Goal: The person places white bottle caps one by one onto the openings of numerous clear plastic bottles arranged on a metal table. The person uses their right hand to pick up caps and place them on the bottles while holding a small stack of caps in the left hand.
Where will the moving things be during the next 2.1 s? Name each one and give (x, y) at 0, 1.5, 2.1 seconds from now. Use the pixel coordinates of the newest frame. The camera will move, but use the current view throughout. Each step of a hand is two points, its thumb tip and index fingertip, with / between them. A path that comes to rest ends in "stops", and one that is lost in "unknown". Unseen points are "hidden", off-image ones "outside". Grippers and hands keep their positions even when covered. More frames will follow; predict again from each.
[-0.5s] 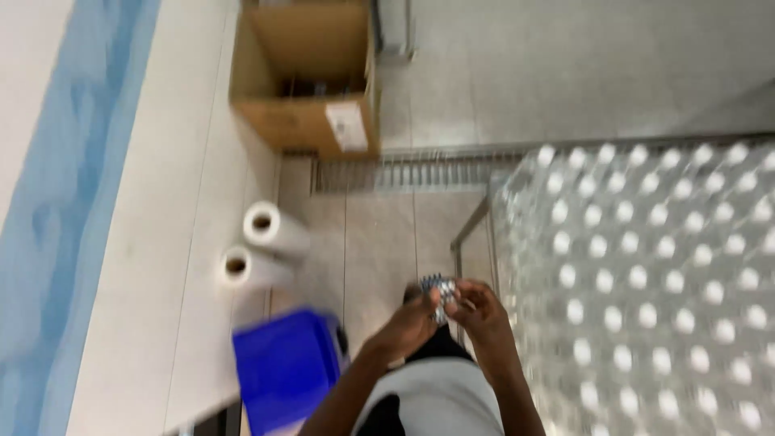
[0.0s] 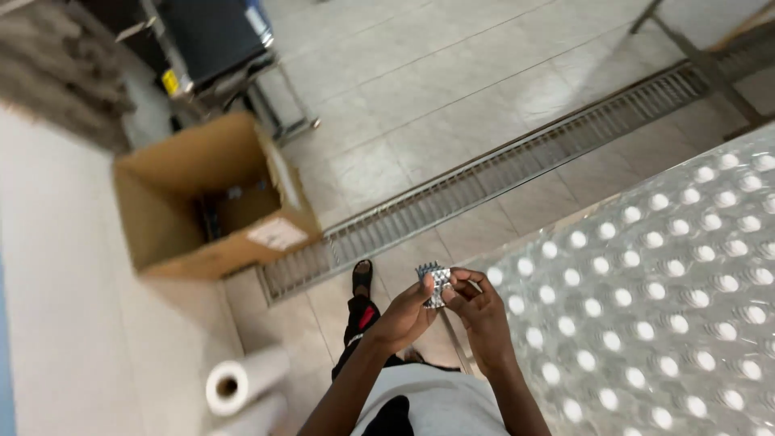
small stack of blue-and-white printed cap seals: (435, 283) (729, 77) outside
left hand: (428, 276)/(457, 278) (741, 66)/(727, 102) outside
right hand: (446, 292)/(451, 274) (736, 77)/(739, 89) outside

